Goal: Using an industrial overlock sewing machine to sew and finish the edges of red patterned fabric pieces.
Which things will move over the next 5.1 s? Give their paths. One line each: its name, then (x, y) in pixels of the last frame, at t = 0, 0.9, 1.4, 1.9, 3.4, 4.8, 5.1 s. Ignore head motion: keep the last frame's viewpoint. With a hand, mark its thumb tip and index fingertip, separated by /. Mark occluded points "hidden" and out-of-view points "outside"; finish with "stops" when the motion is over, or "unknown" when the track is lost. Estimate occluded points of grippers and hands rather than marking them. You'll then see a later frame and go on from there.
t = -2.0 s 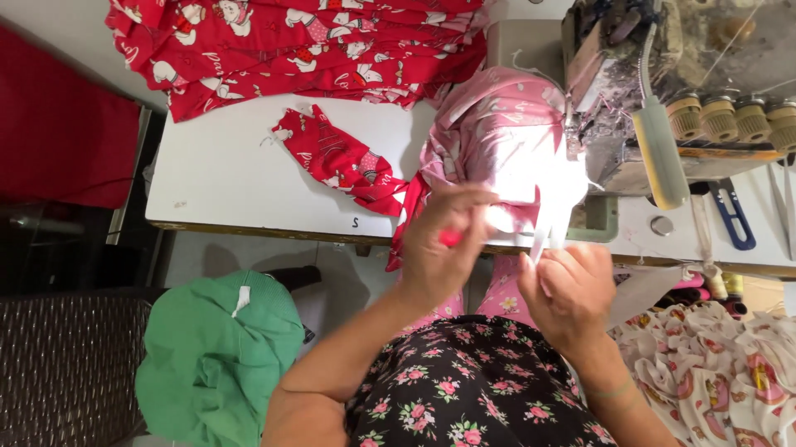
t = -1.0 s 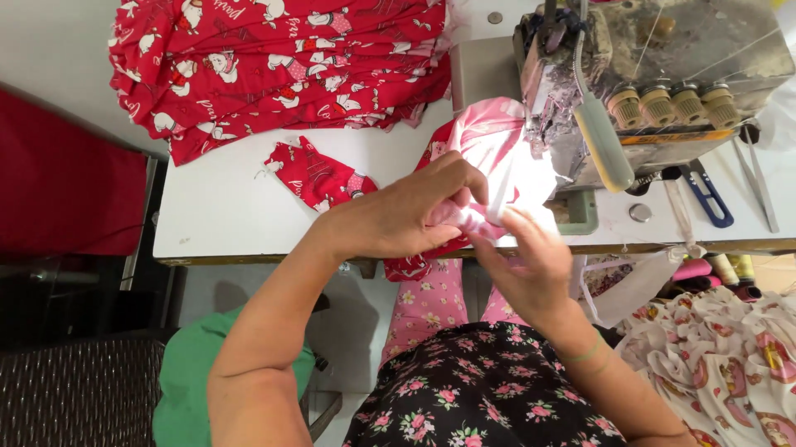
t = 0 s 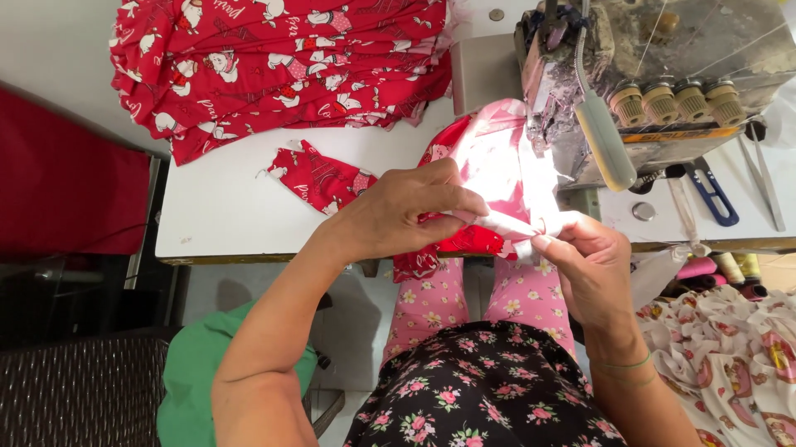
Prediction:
red patterned fabric piece with white trim: (483, 178) (492, 179) (514, 179) (508, 176) (479, 191) (499, 177) (495, 159)
left hand: (468, 217)/(483, 214) (513, 242)/(528, 250) (488, 193)/(488, 194) (502, 179)/(499, 190) (461, 146)/(464, 154) (452, 196)/(488, 219) (485, 225)/(510, 254)
right hand: (537, 239)/(540, 235) (524, 281)/(512, 254) (580, 253)/(575, 260) (530, 202)/(536, 201) (536, 233)/(541, 236) (542, 194)/(584, 194) (534, 206)/(528, 209)

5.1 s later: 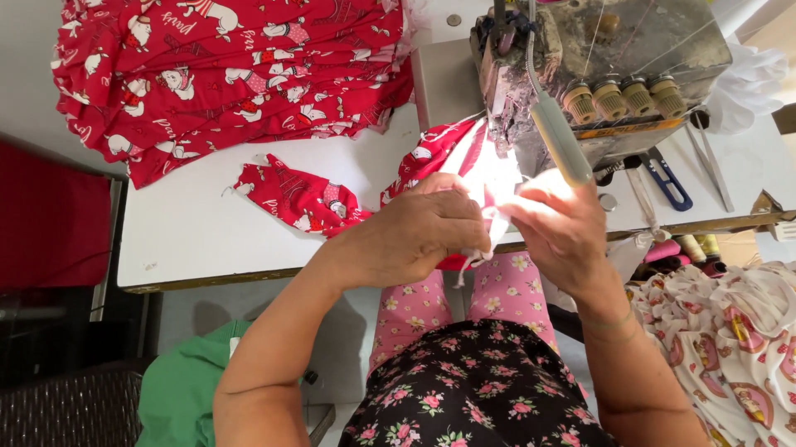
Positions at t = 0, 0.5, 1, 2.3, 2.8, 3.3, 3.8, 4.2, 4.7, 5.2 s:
red patterned fabric piece with white trim: (460, 164) (474, 184) (472, 185) (468, 177) (456, 156) (447, 200) (442, 201) (451, 179) (458, 180) (465, 161)
left hand: (455, 230)/(481, 257) (448, 222)/(472, 232) (444, 223)/(475, 225) (458, 174)/(474, 178) (446, 190)/(457, 203) (473, 306)/(473, 320) (479, 301)/(485, 313) (485, 249)/(485, 252) (477, 231)/(485, 240) (453, 182)/(462, 186)
right hand: (502, 207)/(496, 210) (515, 239)/(514, 243) (514, 245)/(511, 252) (530, 200)/(517, 210) (513, 184)/(515, 174) (517, 187)/(521, 164) (506, 255)/(501, 251) (521, 263)/(508, 269) (531, 260)/(520, 260) (516, 196)/(506, 205)

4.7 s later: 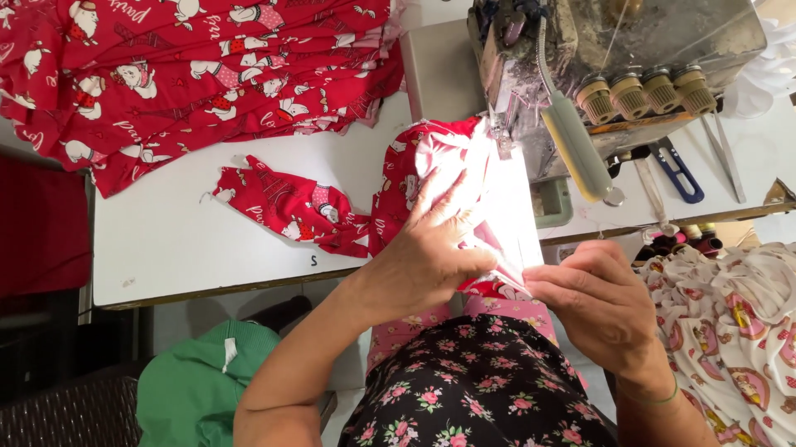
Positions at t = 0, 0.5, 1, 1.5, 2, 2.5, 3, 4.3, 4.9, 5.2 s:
red patterned fabric piece with white trim: (454, 199) (461, 173) (435, 205) (434, 202) (462, 188) (433, 194) (426, 199) (438, 199) (481, 205) (474, 200)
left hand: (478, 257)/(487, 267) (449, 195)/(459, 202) (500, 276)/(493, 289) (507, 262)/(499, 270) (469, 217)/(457, 201) (425, 175)/(420, 167) (397, 212)/(407, 210) (472, 301)/(486, 304) (535, 226)/(514, 195) (480, 187)/(475, 181)
right hand: (538, 291)/(527, 289) (520, 213)/(509, 222) (506, 199)/(506, 204) (518, 250)/(514, 260) (525, 241)/(516, 255) (517, 190)/(507, 196) (512, 198)/(514, 200) (547, 199)/(537, 199) (527, 237)/(531, 226) (521, 247)/(523, 242)

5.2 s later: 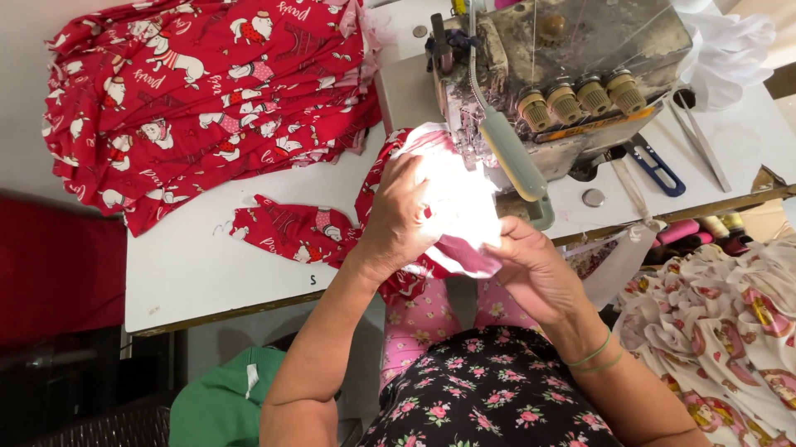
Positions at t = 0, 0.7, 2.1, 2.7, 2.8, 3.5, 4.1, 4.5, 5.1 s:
red patterned fabric piece with white trim: (442, 205) (427, 192) (416, 219) (397, 241) (392, 244) (394, 221) (419, 216) (426, 225) (424, 212)
left hand: (444, 192)/(438, 187) (473, 246)/(465, 245) (414, 231)/(403, 183) (376, 231)/(359, 236) (374, 239)/(358, 239) (385, 301)/(371, 309) (434, 272)/(448, 248) (432, 244)/(424, 234) (425, 228)/(417, 221)
right hand: (492, 245)/(494, 240) (469, 262)/(470, 251) (505, 238)/(500, 238) (460, 264)/(460, 257) (458, 264)/(460, 265) (442, 216)/(439, 224) (471, 282)/(467, 280) (470, 283)/(465, 289) (479, 260)/(470, 273)

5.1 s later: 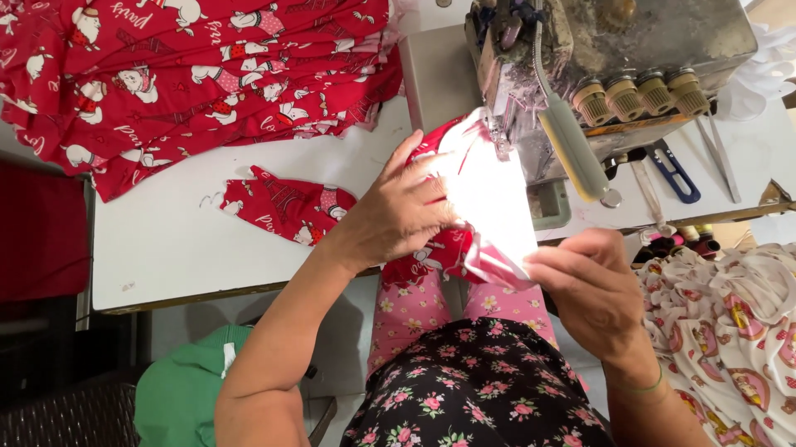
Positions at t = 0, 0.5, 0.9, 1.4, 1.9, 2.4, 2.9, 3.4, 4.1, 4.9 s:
red patterned fabric piece with white trim: (466, 205) (448, 189) (447, 224) (455, 240) (459, 221) (469, 228) (470, 224) (461, 207) (453, 196) (476, 236)
left hand: (462, 222)/(453, 213) (446, 181)/(437, 170) (452, 342)/(474, 388) (492, 383)/(486, 392) (498, 319)/(488, 311) (472, 255)/(468, 224) (473, 247)/(456, 228) (457, 190)/(451, 169) (481, 273)/(469, 261) (483, 254)/(467, 226)
right hand: (533, 264)/(518, 276) (514, 197)/(505, 211) (513, 193)/(509, 190) (496, 274)/(491, 270) (523, 302)/(510, 303) (524, 305)/(515, 309) (532, 304)/(522, 307) (532, 261)/(520, 267) (509, 222)/(509, 228) (535, 316)/(524, 321)

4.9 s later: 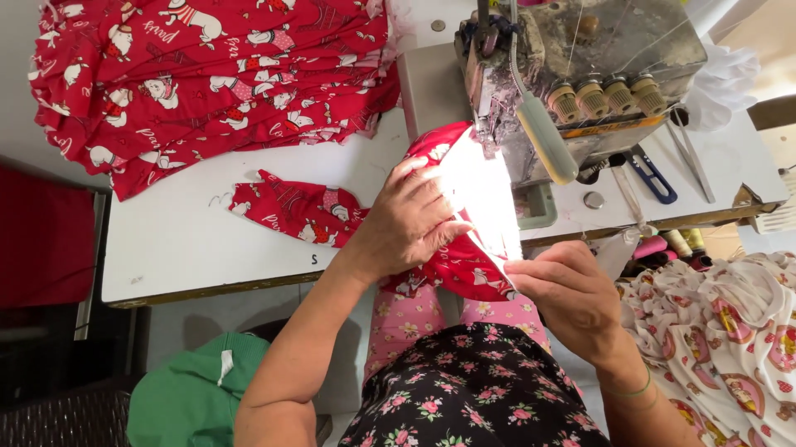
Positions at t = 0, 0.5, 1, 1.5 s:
red patterned fabric piece with white trim: (463, 211) (455, 200) (441, 164) (450, 171)
left hand: (470, 229)/(456, 206) (464, 175)/(451, 165) (475, 185)/(473, 161) (448, 160)/(447, 148)
right hand: (515, 279)/(506, 284) (506, 230)/(501, 238) (489, 191)/(483, 190) (608, 166)/(600, 174)

